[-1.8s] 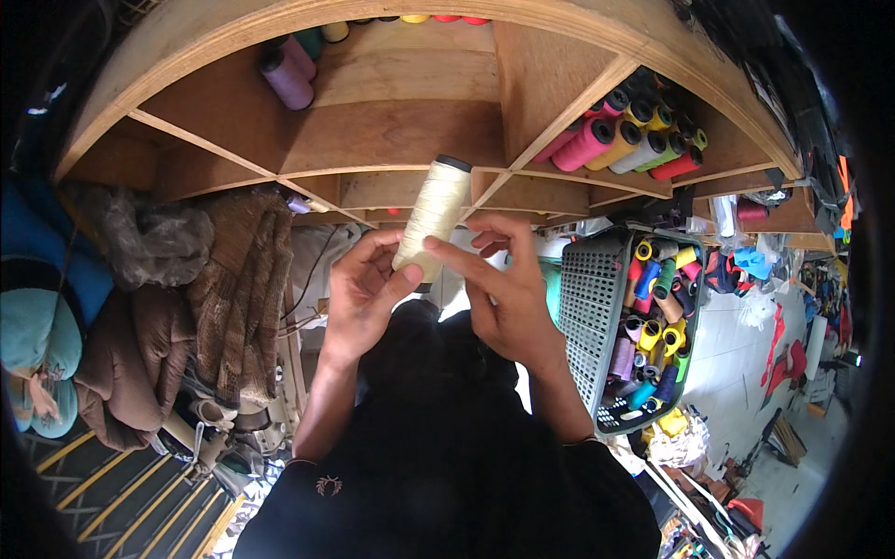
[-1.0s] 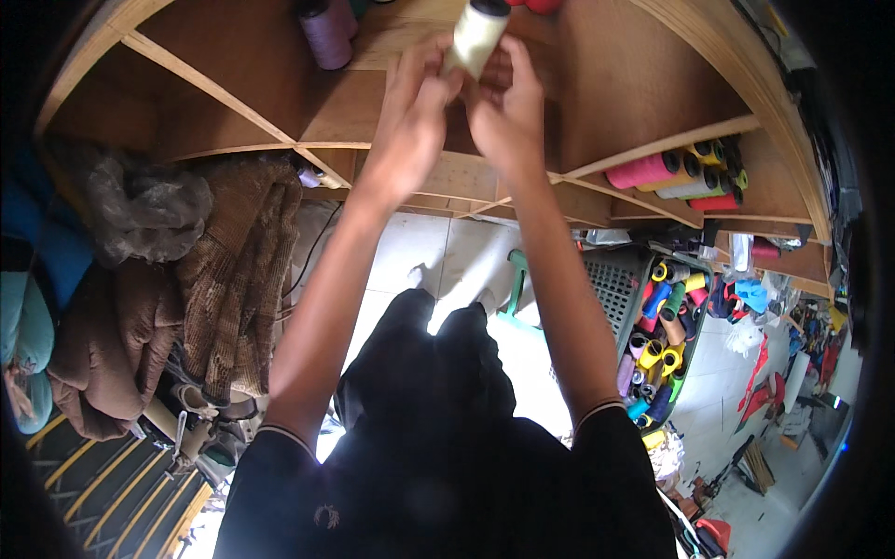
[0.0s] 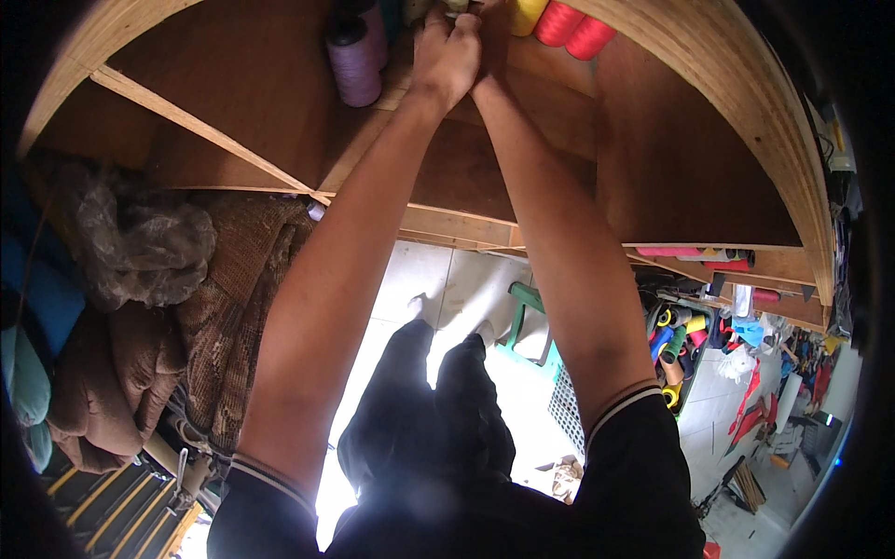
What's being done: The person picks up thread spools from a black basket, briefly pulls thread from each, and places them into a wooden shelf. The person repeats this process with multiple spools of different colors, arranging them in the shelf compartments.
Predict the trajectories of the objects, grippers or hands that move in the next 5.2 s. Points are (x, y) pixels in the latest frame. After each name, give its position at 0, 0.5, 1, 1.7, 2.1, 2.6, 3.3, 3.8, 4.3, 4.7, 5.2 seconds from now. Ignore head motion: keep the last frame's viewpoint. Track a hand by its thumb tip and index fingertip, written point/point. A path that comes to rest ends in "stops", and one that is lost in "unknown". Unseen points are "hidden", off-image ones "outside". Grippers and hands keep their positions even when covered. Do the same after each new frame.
cream thread spool: (456, 7) (438, 26) (464, 18) stops
cream thread spool: (415, 10) (415, 10) (431, 95) (467, 364) (427, 397) (410, 408) (408, 418) (374, 348) (427, 298) (511, 134) (422, 21)
left hand: (476, 24)/outside (428, 41)/(435, 49) (491, 200)/(489, 211) (428, 373)/(483, 320) (404, 452)/(439, 339) (408, 487)/(416, 356) (426, 502)/(400, 362) (309, 360)/(410, 320) (383, 302)/(431, 272) (510, 168)/(480, 132) (460, 158)/(437, 145)
right hand: outside outside outside (502, 352)/(524, 291) (489, 443)/(508, 440) (494, 463)/(518, 465) (490, 455)/(515, 465) (464, 455)/(470, 420) (451, 389)/(479, 310) (481, 194)/(515, 137) (412, 28)/(432, 12)

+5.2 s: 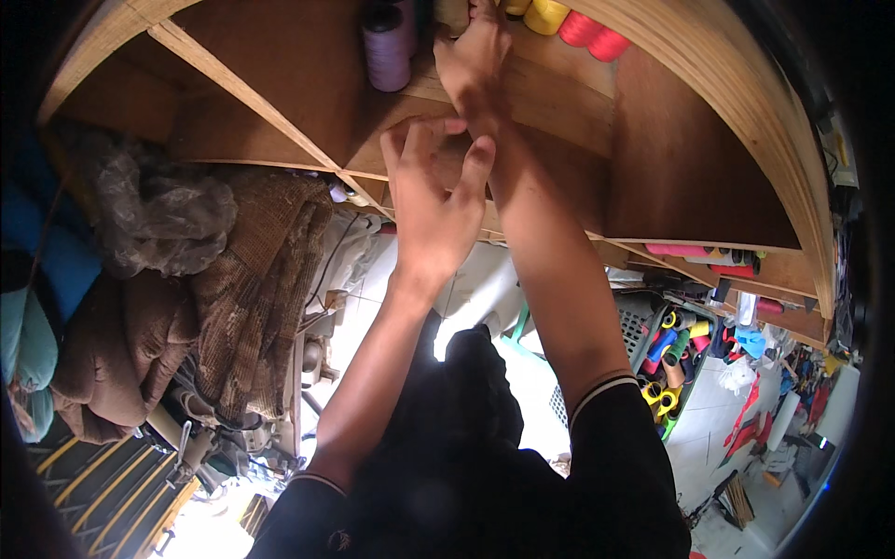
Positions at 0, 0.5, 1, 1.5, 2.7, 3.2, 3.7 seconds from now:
left hand: (487, 146)/(465, 133) (468, 182)/(455, 172) (463, 190)/(447, 178) (455, 200)/(439, 187) (552, 363)/(564, 336) (385, 334)/(376, 338) (437, 339)/(429, 337)
right hand: (442, 20)/(462, 6) (454, 8)/(474, 1) (466, 2)/outside (467, 1)/outside (619, 361)/(586, 334) (636, 402)/(650, 389) (629, 392)/(634, 379)

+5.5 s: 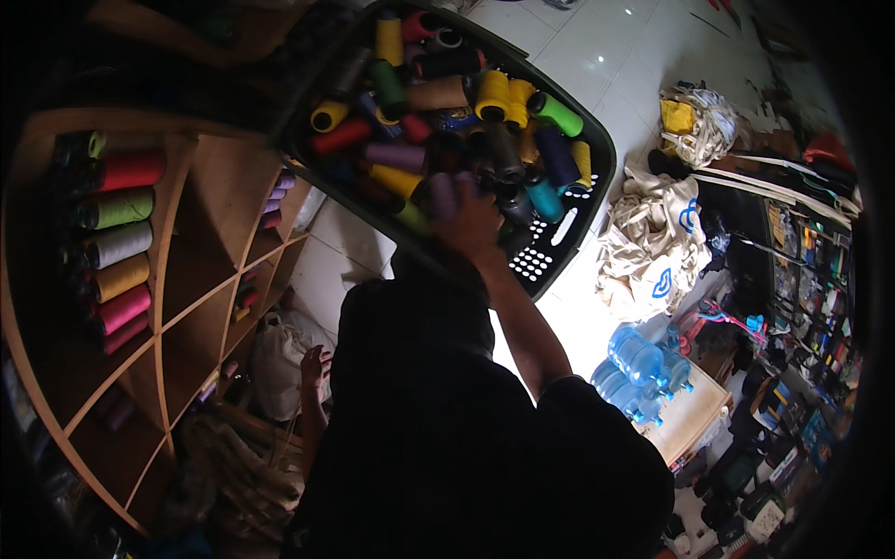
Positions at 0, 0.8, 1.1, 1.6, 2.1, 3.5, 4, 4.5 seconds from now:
purple thread spool: hidden hidden hidden (491, 246) (480, 238) (372, 247) (293, 237) (242, 246)
purple thread spool: (466, 187) (402, 175) (402, 175) (402, 175) (402, 175) (402, 175) (402, 175) hidden
purple thread spool: (442, 196) (376, 195) (376, 195) (376, 195) (376, 195) (376, 195) (376, 195) hidden
left hand: (319, 346)/(322, 343) (314, 354)/(314, 351) (312, 345)/(311, 343) (305, 314)/(305, 309) (426, 260)/(423, 246) (356, 290)/(336, 270) (288, 285)/(274, 272) (276, 298)/(245, 292)
right hand: (437, 221)/(466, 177) (448, 222)/(460, 205) (451, 250)/(471, 244) (500, 243)/(513, 231) (518, 264)/(507, 225) (377, 259)/(382, 225) (461, 204)/(462, 190) (335, 229)/(332, 170)

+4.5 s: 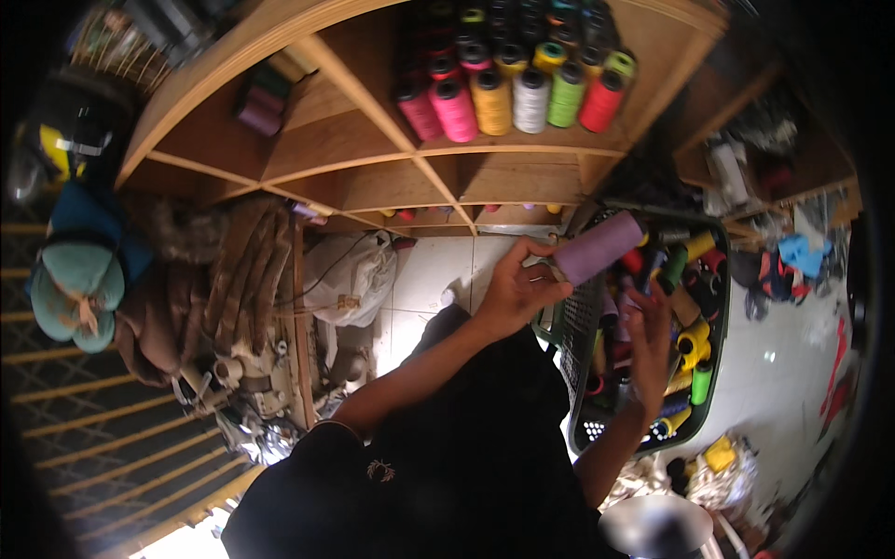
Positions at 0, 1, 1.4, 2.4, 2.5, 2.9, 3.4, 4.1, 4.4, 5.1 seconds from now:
purple thread spool: (597, 247) (350, 151) (404, 20) (404, 27) (405, 29) (401, 32) hidden hidden hidden hidden
left hand: (565, 291)/(549, 257) (361, 173)/(352, 157) (408, 29)/(403, 22) (416, 43)/(404, 33) (416, 44)/(404, 33) (414, 49)/(403, 37) (346, 207)/(415, 213) (464, 304)/(471, 290) (498, 303)/(502, 291) (493, 298)/(495, 286)
right hand: (633, 315)/(652, 286) (397, 240)/(415, 199) (426, 264)/(437, 250) (368, 31)/(396, 20) (368, 31)/(396, 21) (371, 35)/(398, 32) (413, 255)/(428, 224) (615, 352)/(635, 349) (608, 348)/(624, 346) (647, 394)/(681, 383)

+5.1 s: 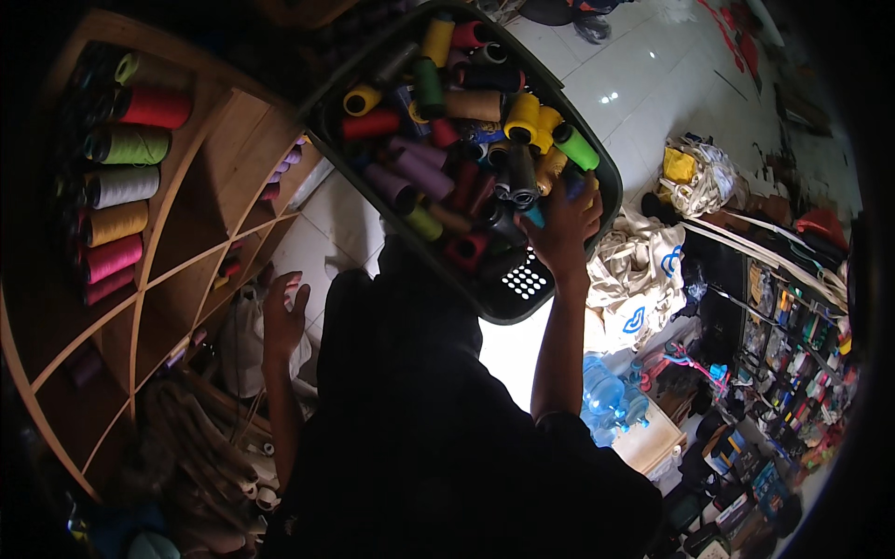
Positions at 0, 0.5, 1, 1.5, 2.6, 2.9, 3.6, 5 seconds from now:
purple thread spool: (425, 175) (423, 173) (343, 201) (238, 260) (141, 350) (160, 312) (170, 280) (143, 315)
left hand: (305, 288)/(300, 276) (311, 287)/(306, 277) (307, 213)/(314, 176) (204, 283)/(205, 203) (97, 312)/(156, 223) (118, 294)/(172, 214) (125, 281)/(160, 211) (133, 321)/(147, 239)
right hand: (519, 219)/(545, 178) (430, 194)/(447, 163) (385, 241)/(393, 176) (343, 246)/(338, 211) (258, 229)/(265, 222) (244, 257)/(252, 249) (265, 336)/(213, 278) (248, 324)/(234, 241)

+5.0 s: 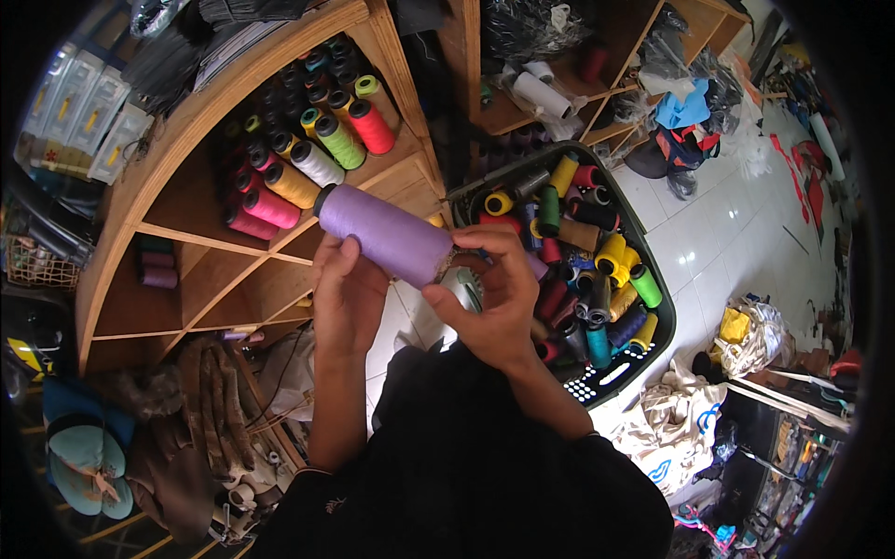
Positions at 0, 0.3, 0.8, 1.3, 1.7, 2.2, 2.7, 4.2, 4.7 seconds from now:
purple thread spool: (385, 235) (396, 241) (427, 239) (412, 239) (404, 248) (396, 266) (384, 259) (195, 208) (214, 164)
left hand: (337, 242)/(366, 206) (344, 237)/(382, 207) (342, 251)/(382, 193) (383, 248)/(400, 212) (371, 247)/(384, 199) (354, 243)/(399, 208) (351, 243)/(374, 208) (210, 210)/(199, 205) (227, 171)/(219, 163)
right hand: (424, 293)/(457, 235) (419, 305)/(461, 242) (442, 295)/(479, 230) (428, 294)/(464, 241) (429, 280)/(442, 241) (436, 266)/(454, 243) (435, 262)/(450, 238) (186, 253)/(209, 199) (184, 207)/(221, 152)

